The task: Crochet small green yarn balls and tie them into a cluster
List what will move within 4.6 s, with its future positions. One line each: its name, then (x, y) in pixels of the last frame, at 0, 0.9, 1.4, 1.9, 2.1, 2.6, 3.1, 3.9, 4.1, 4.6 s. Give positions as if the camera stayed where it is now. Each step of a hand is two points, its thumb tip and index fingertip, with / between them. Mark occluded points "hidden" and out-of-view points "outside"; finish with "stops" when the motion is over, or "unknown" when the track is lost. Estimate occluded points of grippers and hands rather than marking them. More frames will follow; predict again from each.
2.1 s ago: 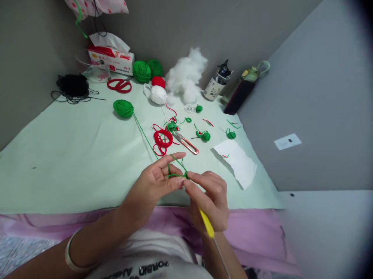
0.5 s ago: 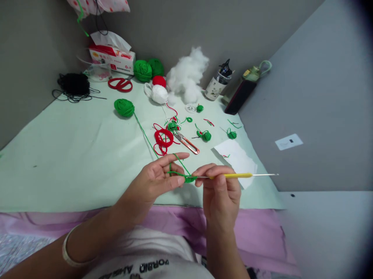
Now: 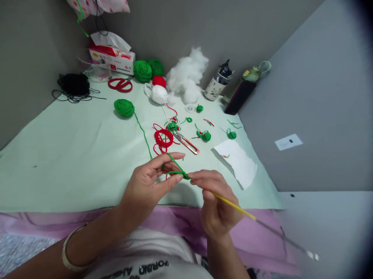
yellow-handled crochet hook: (234, 205) (230, 187) (227, 190) (231, 184) (202, 213) (207, 211) (221, 170) (209, 231) (196, 221) (206, 221)
left hand: (184, 174)/(183, 156) (187, 177)/(186, 156) (191, 180)/(192, 163) (185, 168)/(187, 156) (190, 174)/(190, 155) (191, 175)/(190, 156) (186, 170)/(190, 161) (185, 175)/(183, 152) (184, 173)/(187, 158) (181, 167)/(184, 157)
right hand: (205, 190)/(194, 186) (210, 180)/(201, 180) (206, 179)/(197, 177) (212, 177)/(203, 174) (193, 182)/(187, 176) (192, 182)/(187, 175) (213, 169)/(204, 172) (188, 192)/(184, 184) (185, 188)/(179, 184) unknown

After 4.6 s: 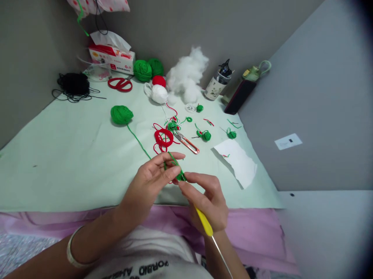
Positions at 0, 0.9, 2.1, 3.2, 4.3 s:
yellow-handled crochet hook: (206, 220) (229, 219) (198, 223) (230, 188) (216, 220)
small green crochet piece: (182, 177) (184, 182) (186, 178) (181, 173) (192, 180)
left hand: (181, 166)/(185, 156) (178, 167)/(182, 161) (186, 178)/(186, 155) (183, 168)/(186, 158) (194, 178)/(188, 151)

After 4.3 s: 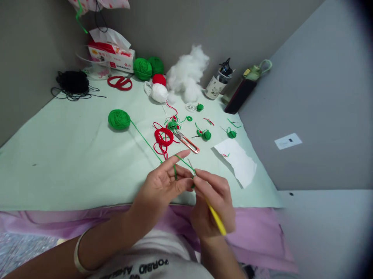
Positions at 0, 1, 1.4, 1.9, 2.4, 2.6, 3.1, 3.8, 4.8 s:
yellow-handled crochet hook: (217, 219) (237, 195) (239, 211) (203, 228) (234, 181) (227, 183) (224, 180) (223, 179) (204, 211)
small green crochet piece: (193, 179) (189, 178) (188, 179) (189, 175) (187, 175) (187, 176) (186, 175) (183, 174) hidden
left hand: (195, 177)/(188, 150) (186, 174)/(188, 159) (180, 178)/(187, 163) (186, 174)/(184, 152) (185, 172)/(188, 155) (187, 176)/(192, 159) (186, 174)/(188, 155) (183, 169)/(182, 148) (187, 174)/(189, 158)
right hand: (198, 186)/(193, 180) (212, 185)/(201, 182) (208, 196)/(196, 188) (189, 189)/(183, 186) (217, 176)/(208, 176) (207, 176)/(198, 175) (205, 172)/(197, 171) (205, 173)/(198, 170) (194, 182)/(187, 177)

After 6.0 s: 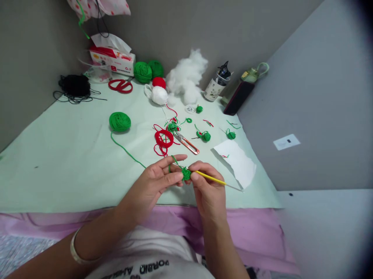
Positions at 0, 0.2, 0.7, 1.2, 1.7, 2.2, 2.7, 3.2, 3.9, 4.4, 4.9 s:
yellow-handled crochet hook: (212, 178) (211, 178) (213, 184) (219, 175) (224, 174) (226, 205) (216, 191) (223, 202) (204, 204) (221, 174) (223, 210)
left hand: (185, 173)/(187, 157) (186, 174)/(184, 154) (185, 175)/(178, 151) (187, 173)/(186, 156) (184, 170)/(185, 158) (182, 176)/(180, 158) (184, 173)/(180, 153) (178, 167)/(179, 155) (184, 174)/(178, 151) (184, 172)/(185, 160) (182, 174)/(182, 158)
right hand: (191, 173)/(192, 170) (192, 172)/(190, 170) (190, 175)/(185, 170) (203, 171)/(197, 171) (208, 173)/(199, 173) (195, 189)/(187, 183) (195, 183)/(187, 182) (201, 188)/(189, 180) (189, 180)/(183, 173) (211, 171)/(200, 173) (196, 191)/(188, 185)

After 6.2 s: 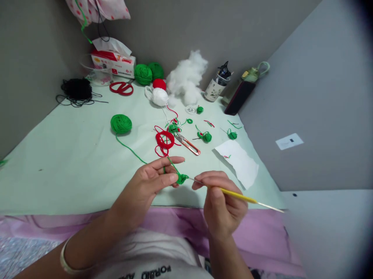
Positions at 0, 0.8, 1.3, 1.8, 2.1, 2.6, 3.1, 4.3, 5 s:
yellow-handled crochet hook: (235, 195) (224, 190) (227, 183) (227, 188) (217, 199) (220, 173) (227, 209) (218, 184) (230, 192)
small green crochet piece: (181, 179) (186, 180) (185, 178) (189, 179) (188, 179) (186, 179) (184, 178) (180, 172) (181, 176)
left hand: (182, 173)/(184, 159) (186, 176)/(186, 158) (185, 176)/(183, 156) (188, 178)/(185, 154) (188, 178)/(175, 147) (184, 171)/(181, 152) (183, 174)/(176, 153) (180, 172)/(176, 149) (182, 173)/(181, 155)
right hand: (211, 185)/(200, 182) (202, 180)/(195, 178) (212, 178)/(204, 178) (209, 180)/(202, 178) (195, 180)/(188, 176) (209, 170)/(200, 173) (199, 192)/(188, 187) (199, 178)/(191, 178) (209, 183)/(199, 180)

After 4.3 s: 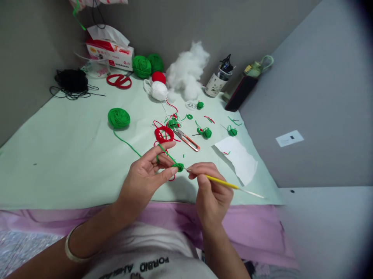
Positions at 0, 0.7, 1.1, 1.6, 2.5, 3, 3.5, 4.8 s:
yellow-handled crochet hook: (219, 181) (230, 188) (222, 186) (219, 180) (222, 177) (223, 169) (207, 185) (216, 196)
small green crochet piece: (180, 167) (180, 172) (187, 176) (184, 173) (184, 171) (183, 173) (181, 171) (188, 174)
left hand: (180, 167)/(175, 145) (181, 169)/(181, 151) (187, 174)/(186, 154) (186, 170)/(186, 152) (187, 173)/(186, 153) (185, 172)/(189, 161) (189, 177)/(182, 150) (189, 170)/(185, 152)
right hand: (199, 174)/(190, 174) (208, 179)/(199, 176) (195, 177)/(188, 173) (202, 172)/(195, 171) (205, 171)/(197, 169) (212, 165)/(204, 168) (186, 174)/(186, 170) (193, 175)/(190, 170)

